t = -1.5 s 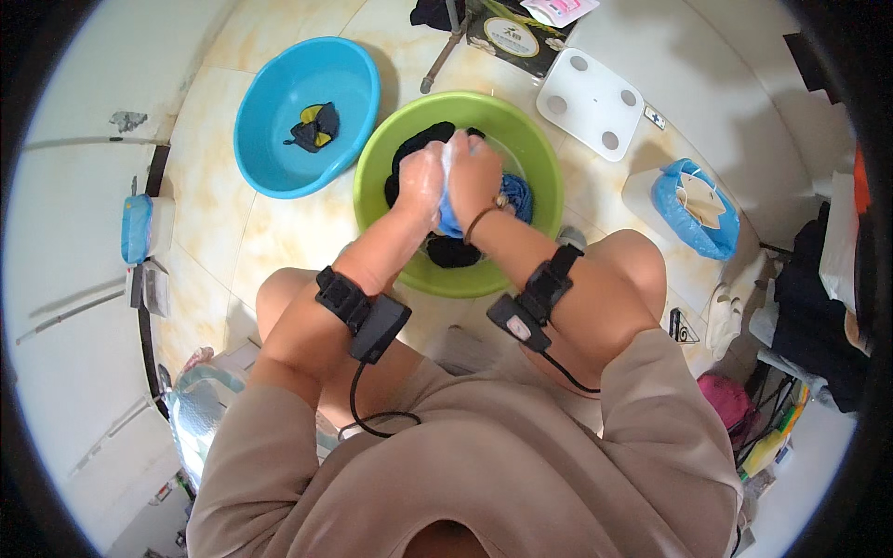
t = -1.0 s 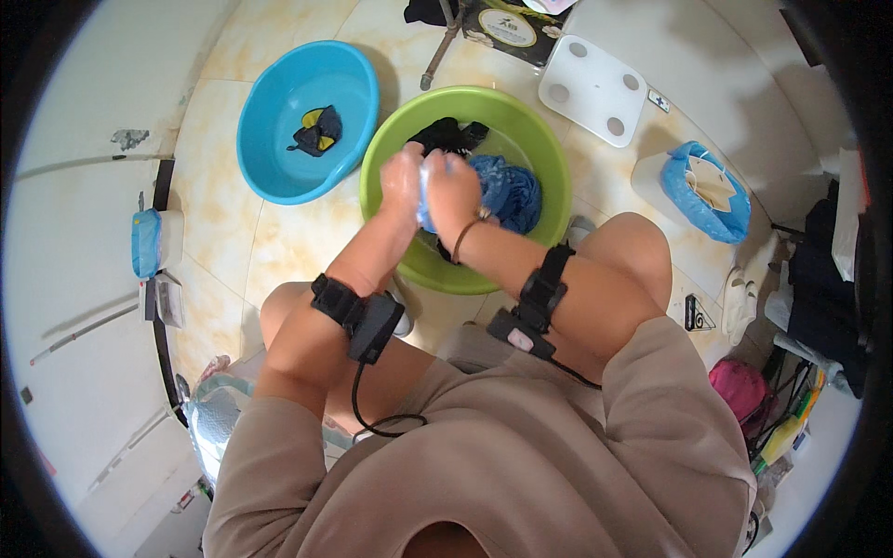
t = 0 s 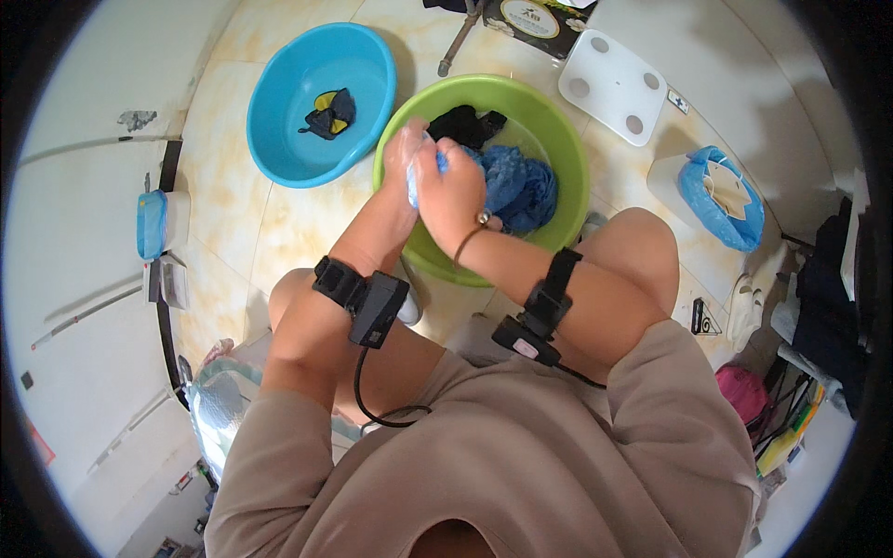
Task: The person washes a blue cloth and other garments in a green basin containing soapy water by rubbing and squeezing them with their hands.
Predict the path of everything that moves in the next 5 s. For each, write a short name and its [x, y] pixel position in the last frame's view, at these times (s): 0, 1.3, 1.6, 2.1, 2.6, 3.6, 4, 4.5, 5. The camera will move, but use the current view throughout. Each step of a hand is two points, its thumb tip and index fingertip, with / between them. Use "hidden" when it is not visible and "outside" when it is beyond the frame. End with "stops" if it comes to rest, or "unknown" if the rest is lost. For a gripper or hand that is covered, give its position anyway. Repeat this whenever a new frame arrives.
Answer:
left hand: [434, 133]/[436, 136] [435, 131]/[439, 140] [460, 136]/[476, 152] [451, 131]/[461, 144] [446, 130]/[458, 147] [467, 134]/[464, 150] [474, 138]/[468, 148] [471, 138]/[479, 148] [444, 130]/[460, 138]
right hand: [427, 144]/[428, 156] [438, 137]/[440, 152] [476, 117]/[470, 137] [471, 132]/[463, 151] [463, 138]/[460, 158] [475, 126]/[470, 146] [483, 132]/[475, 156] [486, 109]/[479, 131] [461, 122]/[456, 142]

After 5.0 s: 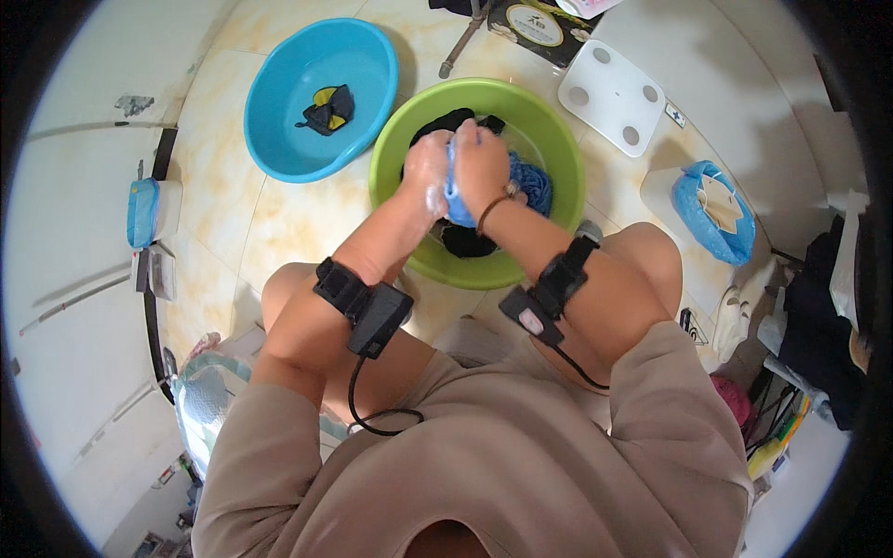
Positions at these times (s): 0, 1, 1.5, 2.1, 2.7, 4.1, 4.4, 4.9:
blue cloth with pale pink section: [488, 190] [508, 186] [480, 179] [489, 186] [465, 156] [465, 206] [486, 190] [463, 190]
left hand: [449, 132]/[463, 141] [471, 139]/[470, 132] [460, 113]/[479, 131] [510, 151]/[501, 149] [398, 42]/[426, 51] [474, 196]/[484, 185] [509, 209]/[509, 207] [473, 172]/[491, 173]
right hand: [467, 125]/[460, 145] [458, 147]/[456, 160] [461, 107]/[482, 146] [497, 98]/[486, 128] [505, 106]/[486, 130] [506, 228]/[535, 200] [528, 197]/[535, 199] [475, 203]/[486, 206]

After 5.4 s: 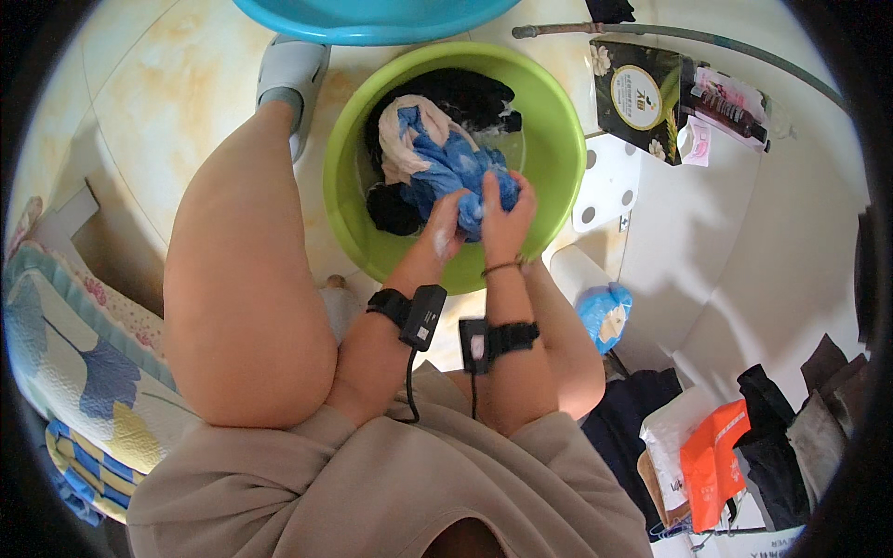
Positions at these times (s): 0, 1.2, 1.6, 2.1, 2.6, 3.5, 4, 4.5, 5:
blue cloth with pale pink section: [449, 170] [448, 177] [459, 187] [454, 180] [447, 184] [471, 181] [529, 277] [525, 235] [503, 236]
left hand: [467, 191]/[477, 188] [456, 180]/[467, 180] [485, 188]/[497, 197] [477, 190]/[488, 185] [473, 197]/[488, 200] [500, 184]/[517, 188] [527, 288]/[566, 260] [543, 196]/[545, 208] [531, 187]/[534, 199]
right hand: [492, 178]/[518, 175] [494, 176]/[492, 191] [501, 236]/[509, 250] [496, 194]/[497, 205] [464, 234]/[479, 254] [523, 183]/[523, 191] [529, 307]/[543, 310] [580, 229]/[559, 227] [564, 220]/[533, 231]

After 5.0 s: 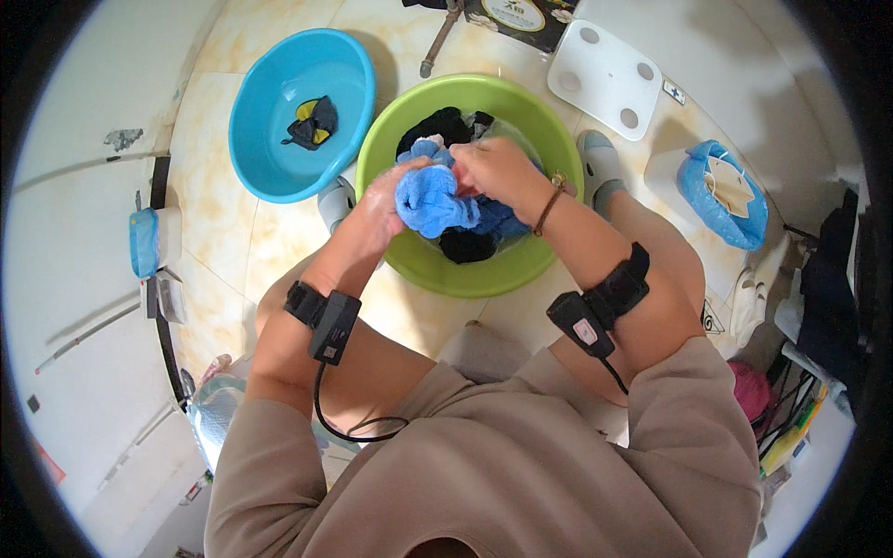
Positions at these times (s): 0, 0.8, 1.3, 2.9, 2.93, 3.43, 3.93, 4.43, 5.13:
blue cloth with pale pink section: [440, 199] [467, 173] [462, 174] [451, 174] [450, 175] [477, 169] [476, 175] [479, 176] [472, 189]
left hand: [428, 158]/[444, 161] [430, 169]/[436, 162] [471, 173]/[460, 148] [443, 155]/[457, 157] [442, 163]/[452, 166] [471, 182]/[466, 157] [474, 180]/[470, 168] [471, 160]/[457, 143] [481, 210]/[467, 185]
right hand: [452, 152]/[458, 178] [482, 152]/[480, 126] [462, 146]/[463, 116] [435, 164]/[425, 168] [436, 167]/[430, 169] [484, 193]/[498, 173] [484, 195]/[487, 176] [483, 160]/[492, 151] [486, 216]/[494, 192]

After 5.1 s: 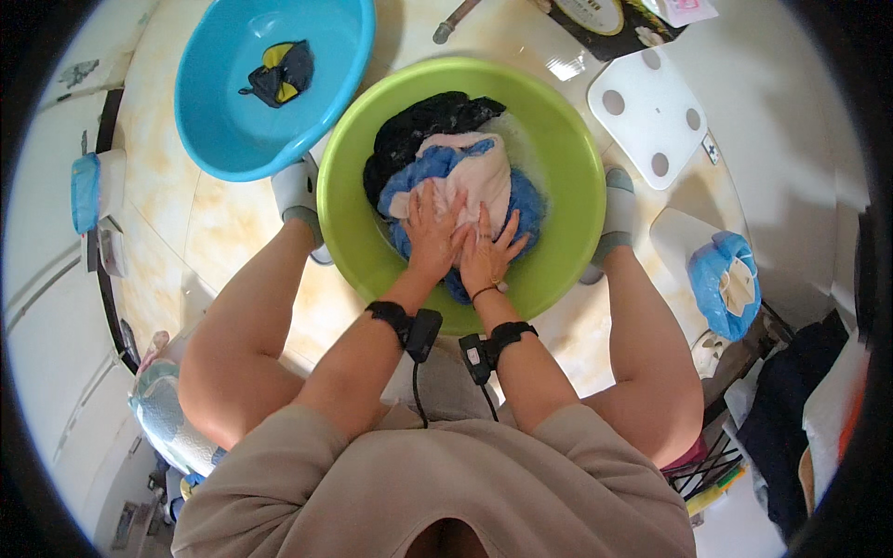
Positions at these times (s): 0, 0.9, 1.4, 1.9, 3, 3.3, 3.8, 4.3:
blue cloth with pale pink section: [460, 198] [461, 197] [463, 216] [462, 214] [454, 211] [456, 225] [458, 234] [464, 210]
left hand: [466, 228]/[457, 195] [457, 195]/[449, 186] [444, 262]/[440, 221] [455, 234]/[446, 208] [445, 179]/[404, 160] [434, 206]/[435, 199] [455, 235]/[442, 222] [458, 194]/[443, 187]
right hand: [469, 232]/[486, 206] [469, 146]/[489, 126] [480, 251]/[486, 242] [469, 246]/[470, 217] [465, 194]/[482, 182] [461, 256]/[460, 236] [462, 264]/[470, 254] [473, 200]/[484, 211]

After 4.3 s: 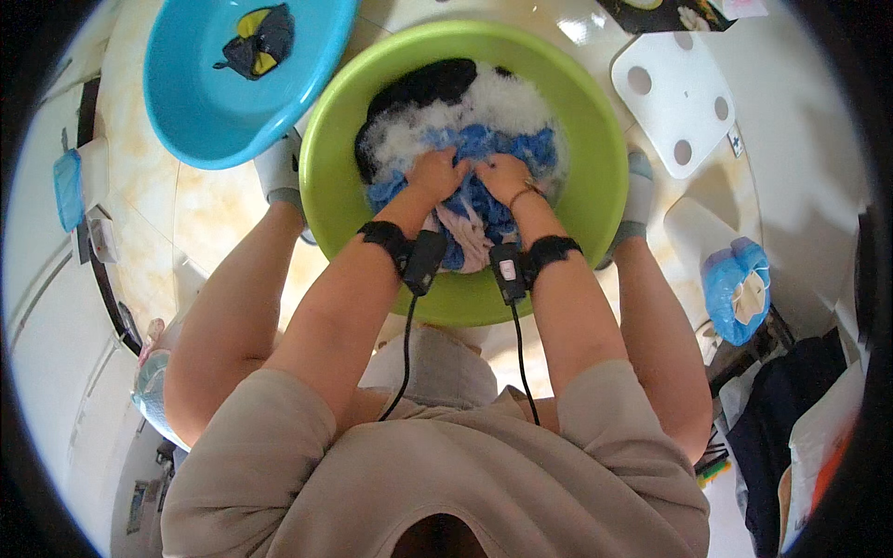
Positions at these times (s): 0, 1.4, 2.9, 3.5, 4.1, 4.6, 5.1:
blue cloth with pale pink section: [467, 188] [454, 226] [480, 375] [486, 302] [483, 318] [489, 308] [490, 326]
left hand: [460, 171]/[444, 162] [451, 218]/[434, 193] [477, 352]/[495, 300] [443, 292]/[457, 248] [493, 326]/[504, 267] [482, 290]/[471, 260] [427, 312]/[386, 322]
right hand: [477, 178]/[488, 189] [449, 253]/[456, 233] [479, 396]/[509, 306] [492, 312]/[518, 211] [495, 307]/[509, 219] [502, 305]/[536, 262] [525, 301]/[567, 242]

